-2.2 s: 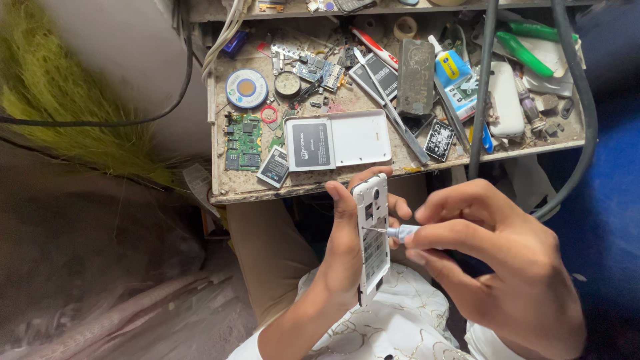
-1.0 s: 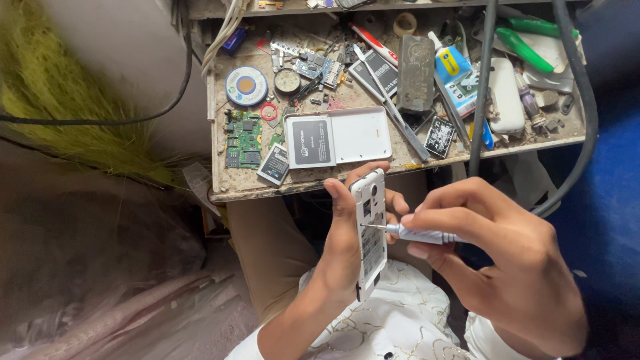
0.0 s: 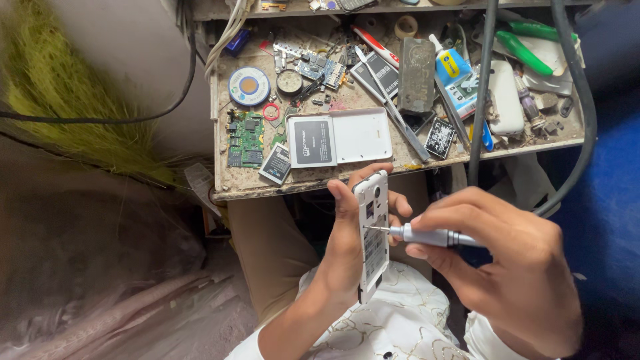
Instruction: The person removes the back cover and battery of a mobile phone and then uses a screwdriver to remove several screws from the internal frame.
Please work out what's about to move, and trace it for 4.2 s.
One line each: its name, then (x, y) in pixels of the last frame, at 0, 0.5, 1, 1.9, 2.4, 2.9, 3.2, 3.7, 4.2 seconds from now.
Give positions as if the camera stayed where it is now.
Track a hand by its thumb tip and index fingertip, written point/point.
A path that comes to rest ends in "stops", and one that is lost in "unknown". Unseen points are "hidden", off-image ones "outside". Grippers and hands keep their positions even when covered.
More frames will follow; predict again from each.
silver precision screwdriver: (430, 237) (436, 247) (437, 245) (435, 252) (430, 238) (426, 223) (424, 214) (427, 219) (427, 221)
right hand: (414, 250)/(424, 224) (410, 254)/(431, 230) (406, 247)/(426, 222) (405, 258)/(415, 231) (400, 252)/(413, 216) (398, 230)/(408, 203) (403, 225)/(415, 202) (399, 232)/(407, 185) (404, 232)/(410, 207)

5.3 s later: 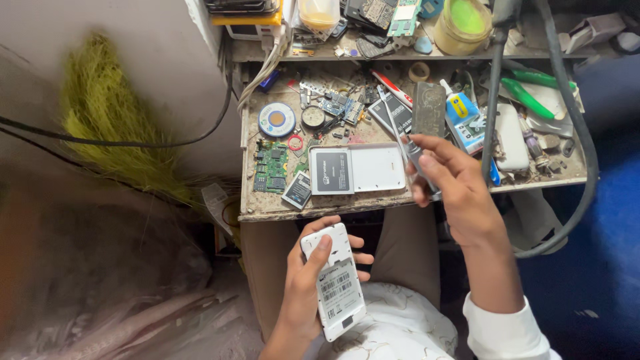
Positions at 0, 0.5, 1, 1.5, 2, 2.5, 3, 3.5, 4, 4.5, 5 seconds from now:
white mobile phone without back cover: (334, 281) (342, 282) (343, 286) (344, 287) (345, 289) (343, 287) (340, 288) (354, 270) (354, 260) stops
silver precision screwdriver: (420, 165) (424, 164) (411, 171) (411, 165) (430, 147) (457, 121) (453, 259) (442, 252) (436, 258) stops
left hand: (326, 236)/(339, 219) (339, 238)/(351, 223) (344, 243)/(357, 230) (346, 243)/(361, 231) (348, 245)/(363, 233) (314, 233)/(358, 230) (292, 238)/(348, 228) (300, 223)/(375, 219) (294, 221)/(377, 208) stops
right hand: (423, 159)/(410, 146) (399, 164)/(397, 163) (387, 172)/(394, 170) (383, 169)/(398, 174) (378, 159)/(412, 172) (458, 80)/(420, 83) (461, 254)/(444, 217) (435, 258)/(441, 236) (435, 255)/(434, 244) stops

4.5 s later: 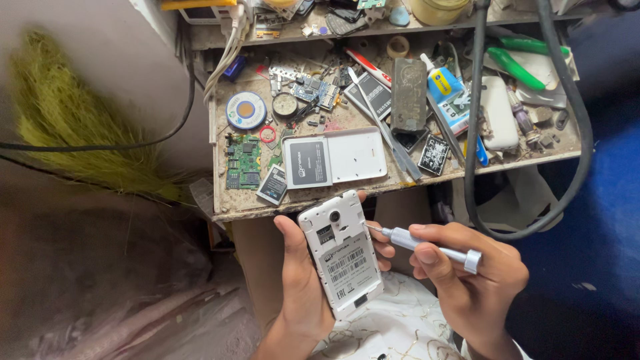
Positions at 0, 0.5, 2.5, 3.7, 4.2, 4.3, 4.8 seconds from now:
white mobile phone without back cover: (341, 254) (340, 255) (383, 205) (357, 242) (352, 240) (352, 240) (350, 246)
silver precision screwdriver: (421, 244) (422, 243) hidden (418, 230) (405, 221) (413, 227) (422, 238)
left hand: (274, 221)/(363, 197) (273, 221)/(362, 197) (365, 198)/(391, 212) (305, 212)/(374, 199) (299, 212)/(369, 197) (301, 214)/(366, 195) (299, 220)/(363, 194)
right hand: (422, 244)/(421, 228) (423, 243)/(422, 228) (359, 212)/(363, 203) (401, 237)/(408, 216) (406, 235)/(394, 216) (393, 241)/(398, 210) (400, 238)/(411, 220)

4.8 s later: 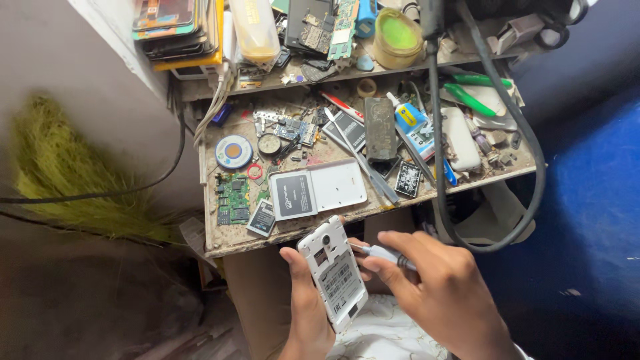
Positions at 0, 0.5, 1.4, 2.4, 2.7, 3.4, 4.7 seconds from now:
white mobile phone without back cover: (333, 273) (334, 275) (331, 238) (330, 214) (328, 222) (324, 238) (327, 238)
silver precision screwdriver: (396, 259) (392, 260) (395, 217) (401, 186) (406, 195) (391, 215) (391, 215)
left hand: (283, 252)/(342, 223) (285, 251)/(352, 238) (276, 206)/(342, 190) (269, 179)/(341, 161) (264, 194)/(338, 168) (261, 213)/(332, 183) (264, 211)/(333, 182)
right hand: (376, 261)/(385, 243) (371, 264)/(380, 244) (372, 222)/(380, 210) (387, 190)/(387, 171) (392, 196)/(390, 183) (375, 212)/(374, 203) (375, 211)/(374, 202)

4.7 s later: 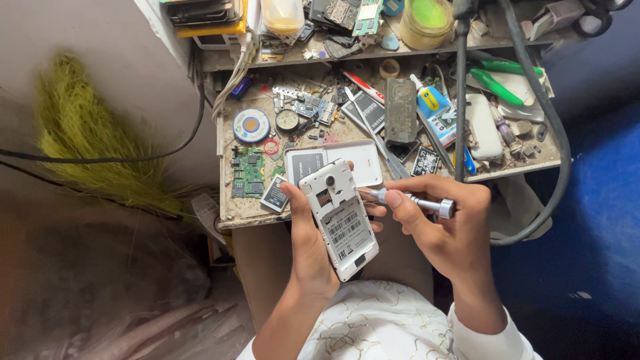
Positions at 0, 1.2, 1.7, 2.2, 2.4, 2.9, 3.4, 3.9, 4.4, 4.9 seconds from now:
white mobile phone without back cover: (340, 220) (340, 225) (337, 222) (335, 223) (335, 222) (339, 222) (337, 220) (310, 228) (303, 237) (305, 241)
silver precision screwdriver: (408, 201) (395, 201) (398, 196) (398, 195) (391, 195) (397, 193) (400, 189) (401, 168) (396, 156) (385, 151)
left hand: (279, 188)/(350, 165) (292, 196)/(349, 178) (298, 199)/(351, 186) (294, 199)/(327, 165) (293, 198)/(327, 164) (298, 197)/(331, 164) (293, 197)/(329, 163) (264, 212)/(319, 187) (253, 225)/(306, 192) (257, 229)/(312, 196)
right hand: (392, 195)/(391, 186) (381, 184)/(388, 197) (379, 190)/(389, 187) (379, 193)/(382, 184) (373, 199)/(380, 185) (378, 190)/(384, 182) (382, 191)/(387, 180) (391, 168)/(386, 144) (373, 156)/(371, 153) (360, 155)/(356, 146)

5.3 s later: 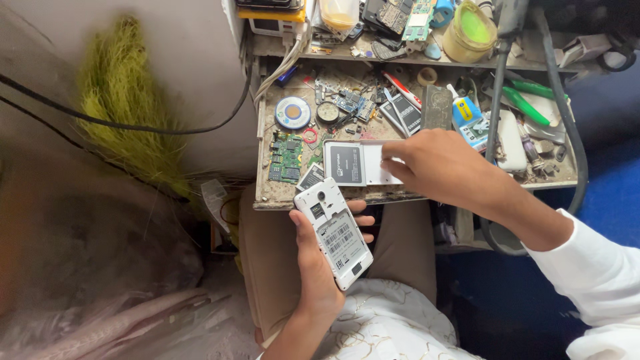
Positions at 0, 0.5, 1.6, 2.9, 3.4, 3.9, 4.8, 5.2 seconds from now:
white mobile phone without back cover: (334, 233) (338, 234) (367, 210) (372, 207) (371, 211) stops
silver precision screwdriver: (426, 147) (434, 140) (465, 257) (424, 244) (422, 240) (427, 233) (429, 227) (425, 227)
left hand: (291, 215)/(342, 194) (290, 215)/(347, 195) (325, 183)/(382, 177) (336, 182)/(394, 191) (340, 185)/(390, 195) (346, 188)/(384, 195) (343, 186)/(393, 199) (341, 185)/(394, 199)
right hand: (387, 167)/(391, 159) (423, 156)/(402, 122) (453, 260)/(454, 247) (415, 240)/(412, 228) (414, 232)/(413, 240) (412, 243)/(416, 220) (415, 229)/(425, 217) (410, 238)/(412, 213)

